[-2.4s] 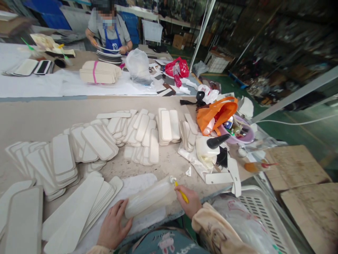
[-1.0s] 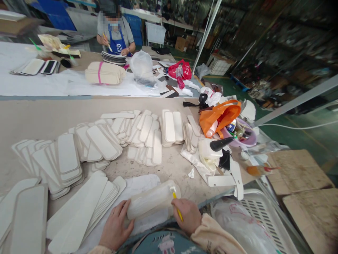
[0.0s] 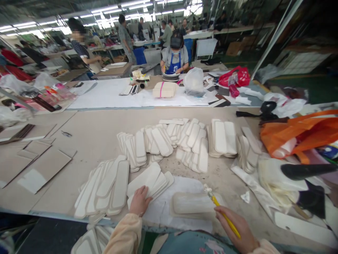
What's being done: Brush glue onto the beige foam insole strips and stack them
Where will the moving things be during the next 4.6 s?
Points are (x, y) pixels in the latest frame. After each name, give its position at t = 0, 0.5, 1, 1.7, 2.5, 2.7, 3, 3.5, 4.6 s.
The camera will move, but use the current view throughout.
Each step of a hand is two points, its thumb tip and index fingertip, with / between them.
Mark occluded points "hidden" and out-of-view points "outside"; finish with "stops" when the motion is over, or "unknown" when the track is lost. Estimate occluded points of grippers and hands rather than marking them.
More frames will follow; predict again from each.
yellow-handled glue brush: (223, 214) (224, 208) (232, 201) (240, 209) (226, 201) (224, 200) (224, 199) (225, 197) (227, 197)
off-white foam insole strip: (145, 179) (141, 181) (201, 212) (208, 213) (200, 203) stops
left hand: (149, 197)/(148, 188) (138, 190)/(140, 190) (194, 216)/(192, 223) (185, 214)/(179, 213) (175, 202)/(174, 199) (175, 203)/(174, 199) (175, 202)/(174, 199) (176, 202)/(174, 200) (178, 200)/(174, 199)
right hand: (220, 217)/(216, 211) (220, 211)/(216, 203) (224, 209)/(231, 207) (233, 212)/(239, 215) (222, 202)/(224, 204) (221, 203)/(222, 205) (221, 202)/(222, 203) (222, 202)/(222, 201) (223, 204)/(224, 200)

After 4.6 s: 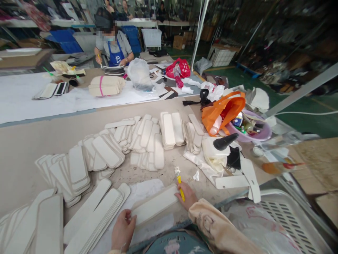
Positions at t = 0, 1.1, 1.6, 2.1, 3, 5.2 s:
yellow-handled glue brush: (180, 186) (177, 194) (171, 196) (171, 201) (171, 210) hidden
beige insole base strip: (155, 200) (150, 217) (143, 201) (128, 208) (134, 209) (134, 191)
off-white foam insole strip: (155, 206) (150, 217) (142, 202) (123, 216) (132, 213) (132, 193)
left hand: (134, 214)/(131, 214) (125, 223)/(122, 217) (112, 212)/(118, 201) (97, 208)/(97, 194) (108, 200)/(106, 195) (108, 177)/(115, 173)
right hand: (178, 193)/(177, 190) (169, 203)/(176, 199) (160, 210)/(174, 198) unknown

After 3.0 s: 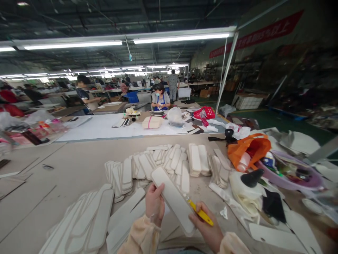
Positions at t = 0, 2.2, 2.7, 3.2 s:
yellow-handled glue brush: (200, 211) hidden hidden (222, 219)
beige insole base strip: (174, 200) (171, 197) (154, 177) (144, 165)
off-white foam insole strip: (174, 200) (169, 194) (153, 175) (144, 165)
left hand: (164, 184)/(161, 183) (157, 178)/(159, 177) unknown

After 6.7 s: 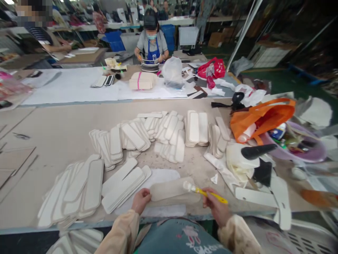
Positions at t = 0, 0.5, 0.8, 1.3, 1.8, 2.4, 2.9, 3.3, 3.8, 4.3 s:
yellow-handled glue brush: (207, 193) (167, 193) (181, 191) (192, 194) (174, 197) (189, 196) (173, 193) (200, 192) (206, 195) (185, 201)
right hand: (209, 193)/(204, 192) (164, 194)/(162, 193) (179, 191)/(177, 191) (190, 193)/(188, 193) (171, 197)/(169, 197) (186, 196)/(184, 195) (170, 193)/(169, 192) (197, 190)/(196, 190) (203, 193)/(201, 192) (183, 202)/(181, 201)

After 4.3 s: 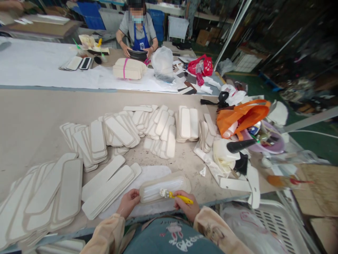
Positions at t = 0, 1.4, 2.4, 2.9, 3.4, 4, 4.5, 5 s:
yellow-handled glue brush: (178, 197) (198, 197) (193, 195) (190, 181) (188, 179) (188, 177) (188, 177) (178, 185)
off-white foam insole strip: (108, 189) (111, 185) (169, 209) (165, 191) (164, 189) stops
left hand: (141, 198)/(140, 197) (109, 193)/(108, 184) (155, 214)/(157, 211) (143, 194)/(140, 191) (143, 193)/(141, 190) (143, 192)/(141, 193) (144, 191)/(141, 193) (145, 190)/(141, 192)
right hand: (177, 198)/(174, 197) (193, 197)/(192, 190) (186, 200)/(192, 200) (185, 184)/(188, 186) (184, 181)/(186, 183) (184, 181)/(186, 181) (186, 181)/(184, 179) (177, 190)/(176, 190)

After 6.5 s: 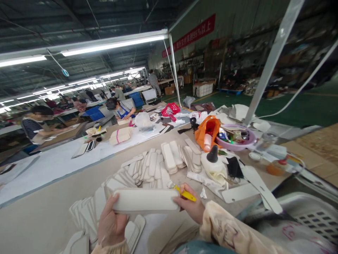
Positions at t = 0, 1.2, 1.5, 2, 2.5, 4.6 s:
beige insole base strip: (146, 201) (151, 196) (151, 197) (152, 199) (149, 201) (99, 212)
off-white foam insole strip: (146, 201) (151, 196) (151, 197) (152, 199) (149, 201) (99, 212)
left hand: (120, 193)/(120, 186) (130, 192)/(128, 185) (131, 193)/(129, 186) (131, 193)/(130, 187) (130, 195)/(129, 189) (93, 206)/(94, 205)

